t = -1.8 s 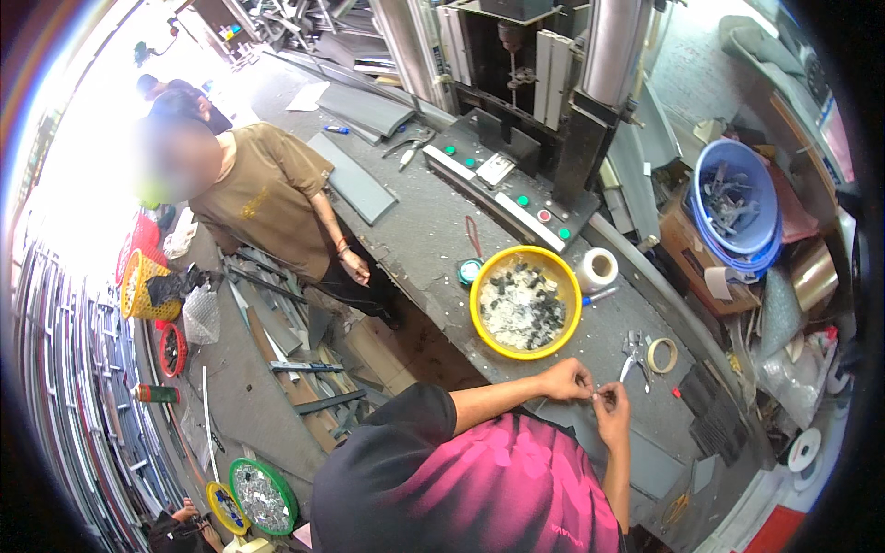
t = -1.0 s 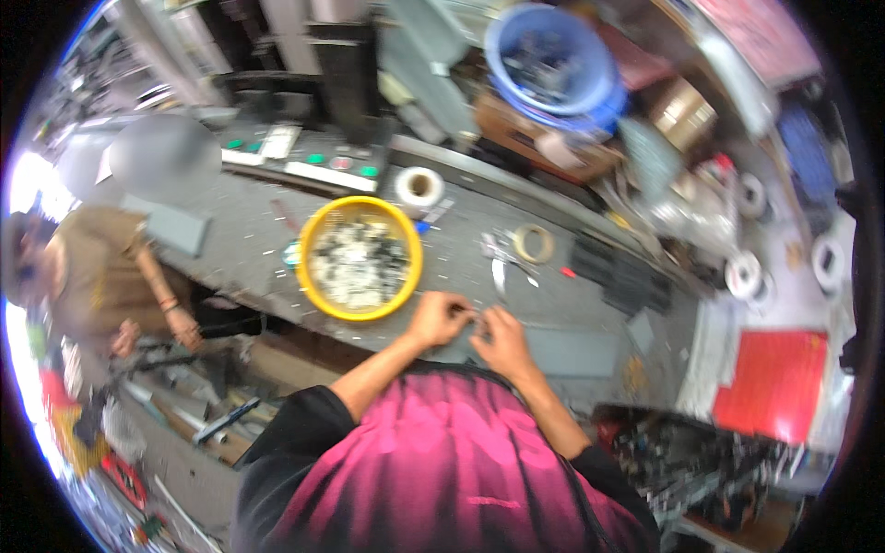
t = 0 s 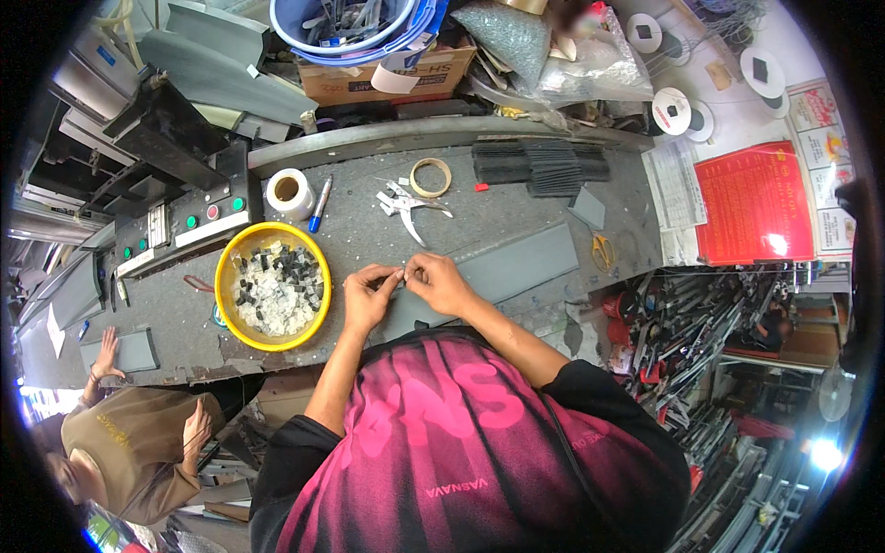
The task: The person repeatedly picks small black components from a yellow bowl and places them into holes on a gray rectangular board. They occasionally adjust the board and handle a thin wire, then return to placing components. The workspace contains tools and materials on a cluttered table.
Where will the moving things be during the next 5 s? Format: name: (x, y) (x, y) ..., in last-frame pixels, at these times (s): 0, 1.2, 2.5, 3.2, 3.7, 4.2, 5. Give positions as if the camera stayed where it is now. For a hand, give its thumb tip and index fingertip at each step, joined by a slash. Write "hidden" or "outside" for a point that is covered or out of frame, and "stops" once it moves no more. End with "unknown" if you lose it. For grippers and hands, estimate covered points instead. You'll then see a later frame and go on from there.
thin wire: (402, 276) (404, 281) (397, 286) (407, 292) (402, 291) (415, 340) (402, 314)
small plastic clip: (402, 272) (404, 280) (397, 285) (408, 291) (410, 314) (413, 335) (398, 303)
left hand: (400, 276)/(400, 270) (402, 283)/(402, 282) (394, 286)/(394, 287) (399, 291)/(399, 286) (386, 278)/(372, 259) (405, 351)/(396, 346) (397, 312)/(390, 315)
right hand: (407, 280)/(413, 276) (412, 291)/(415, 279) (403, 290)/(405, 283) (409, 299)/(420, 296) (406, 302)/(413, 305) (428, 344)/(432, 335) (415, 323)/(406, 322)

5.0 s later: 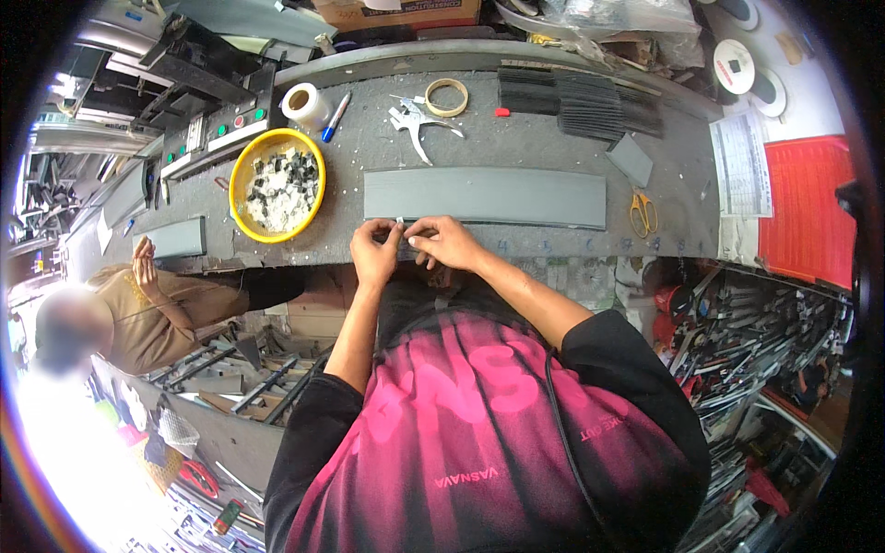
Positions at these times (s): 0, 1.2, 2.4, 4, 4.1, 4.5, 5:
thin wire: (402, 232) (408, 231) (406, 214) hidden hidden hidden hidden
left hand: (398, 230)/(393, 232) (397, 238)/(398, 227) (395, 228)/(394, 218) (395, 217)/(390, 207) (395, 217)/(390, 207) (390, 218)/(392, 206) (394, 238)/(393, 226)
right hand: (410, 242)/(405, 241) (414, 232)/(423, 225) (412, 221)/(417, 213) (415, 213)/(414, 207) (415, 213)/(414, 206) (410, 218)/(414, 204) (413, 238)/(419, 233)

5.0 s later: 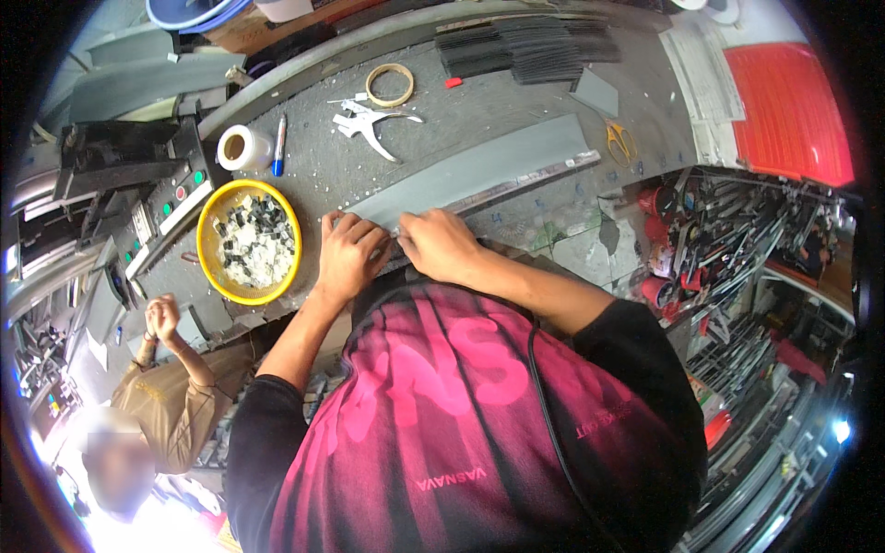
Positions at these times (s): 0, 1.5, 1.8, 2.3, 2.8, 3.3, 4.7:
long gray rectangular panel: (463, 177) (475, 199) (474, 201) (473, 200) (473, 196) (475, 192) (484, 196)
left hand: (387, 248)/(381, 237) (372, 208)/(369, 203) (370, 206)/(369, 202) (372, 209)/(369, 199) (374, 205)/(371, 195) (374, 194)/(377, 184) (366, 203)/(372, 196)
right hand: (405, 241)/(410, 233) (386, 198)/(384, 189) (384, 197)/(384, 189) (387, 195)/(385, 187) (385, 159)/(389, 153) (396, 185)/(396, 175) (397, 186)/(390, 181)

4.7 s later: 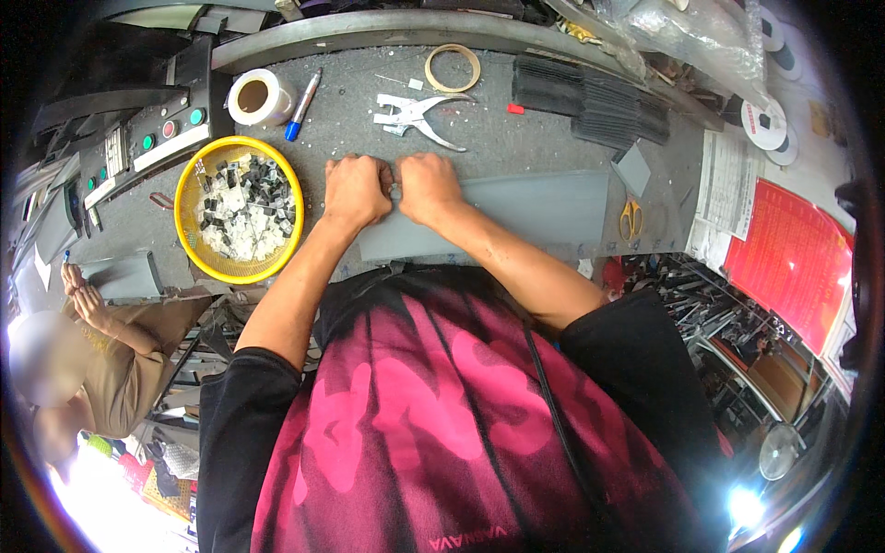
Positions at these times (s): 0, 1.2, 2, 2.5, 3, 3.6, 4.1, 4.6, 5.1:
long gray rectangular panel: (484, 214) (489, 204) (493, 193) (496, 192) (486, 195) stops
thin wire: hidden (420, 251) (422, 262) (431, 266) (487, 247) (499, 273) (501, 293) (514, 270) (503, 275)
left hand: (374, 195)/(383, 190) (380, 257)/(394, 192) (373, 245)/(383, 180) (378, 246)/(385, 185) (384, 245)/(382, 198) (484, 275)/(487, 245) (488, 296)/(495, 287) (503, 284)/(507, 269) (501, 281)/(500, 274)
right hand: (412, 188)/(406, 179) (456, 251)/(457, 247) (449, 285)/(449, 278) (457, 290)/(466, 288) (546, 250)/(551, 249) (510, 272)/(511, 276) (516, 296)/(508, 295) (519, 271)/(510, 263) (513, 277)/(501, 267)

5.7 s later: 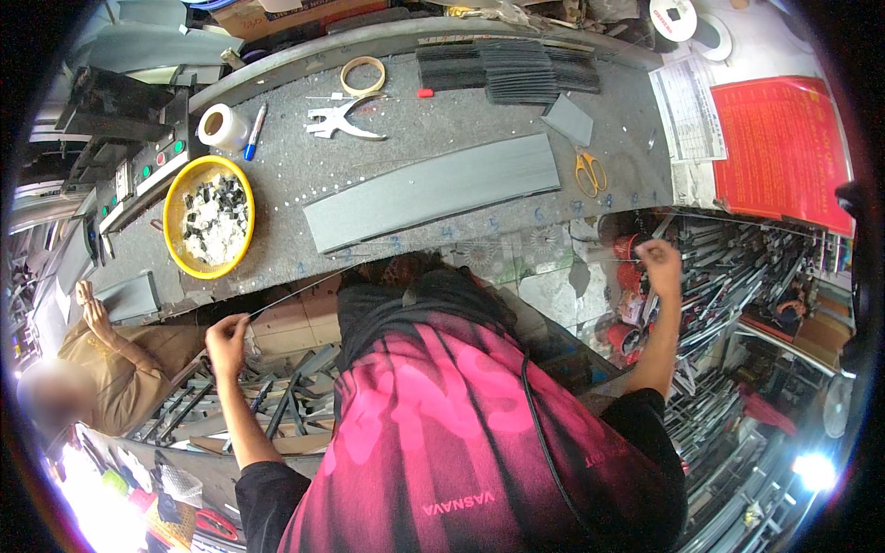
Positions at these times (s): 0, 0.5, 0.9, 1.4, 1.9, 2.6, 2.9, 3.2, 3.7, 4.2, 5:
long gray rectangular panel: (430, 189) (430, 189) (430, 189) (430, 189) (430, 189) (425, 186) (417, 202) (408, 206) (413, 202) (422, 201) (430, 215)
thin wire: (436, 246) (435, 247) (472, 240) (632, 291) (532, 248) (508, 223) (493, 231) (500, 228) (498, 222) (508, 227) (548, 234)
left hand: (245, 321)/(244, 318) (143, 424)/(133, 413) (194, 405)/(165, 389) (523, 286)/(524, 265) (536, 260)/(530, 255) (463, 205)/(466, 152) (455, 230)/(465, 173) (487, 227)/(497, 166) (490, 219)/(497, 165) (496, 225)/(497, 167) (507, 245)/(509, 187)
right hand: (638, 253)/(643, 249) (775, 267)/(771, 266) (735, 265)/(731, 268) (753, 307)/(746, 303) (524, 249)/(523, 230) (528, 227)/(533, 226) (508, 235)/(514, 229) (504, 231)/(511, 227) (504, 224)/(513, 224) (517, 224)/(526, 225) (556, 223)/(560, 215)

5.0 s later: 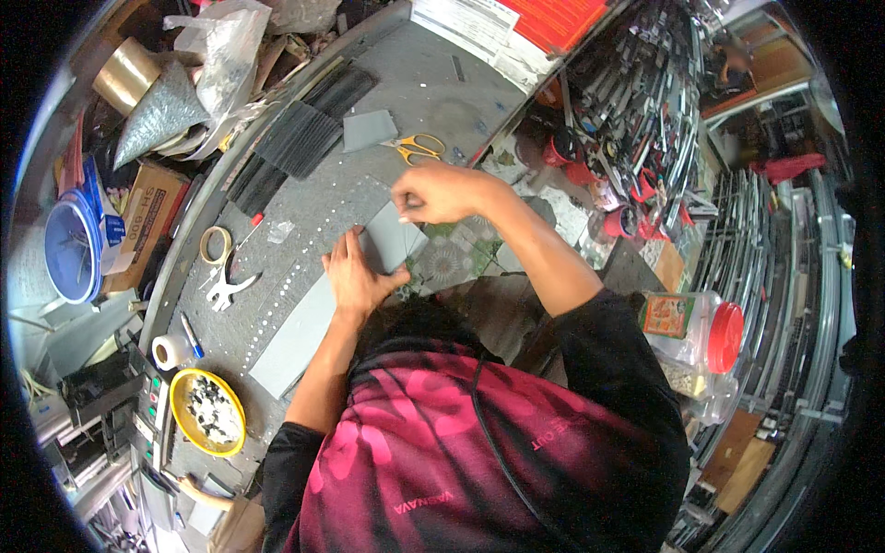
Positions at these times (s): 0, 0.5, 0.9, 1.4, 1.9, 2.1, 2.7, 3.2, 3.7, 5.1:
long gray rectangular panel: (332, 297) (313, 301) (322, 308) (330, 313) (324, 303) (323, 299) (333, 314) (324, 304) stops
thin wire: (409, 238) (367, 247) (377, 257) (392, 259) (387, 246) (378, 248) (401, 267) (397, 240) (399, 262) (399, 247)
left hand: (399, 269)/(360, 230) (378, 277)/(327, 233) (395, 278)/(350, 232) (404, 288)/(362, 241) (395, 276)/(348, 230) (392, 271)/(346, 226) (407, 287)/(368, 239) (396, 273)/(351, 228) (406, 284)/(365, 237) (402, 274)/(361, 228)
right hand: (406, 225)/(406, 215) (386, 258)/(379, 244) (401, 282)/(406, 271) (371, 241)/(369, 214) (415, 282)/(411, 270) (415, 290)/(411, 281) (382, 257)/(385, 242) (414, 252)/(414, 256) (379, 249)/(384, 235) (431, 286)/(430, 283)

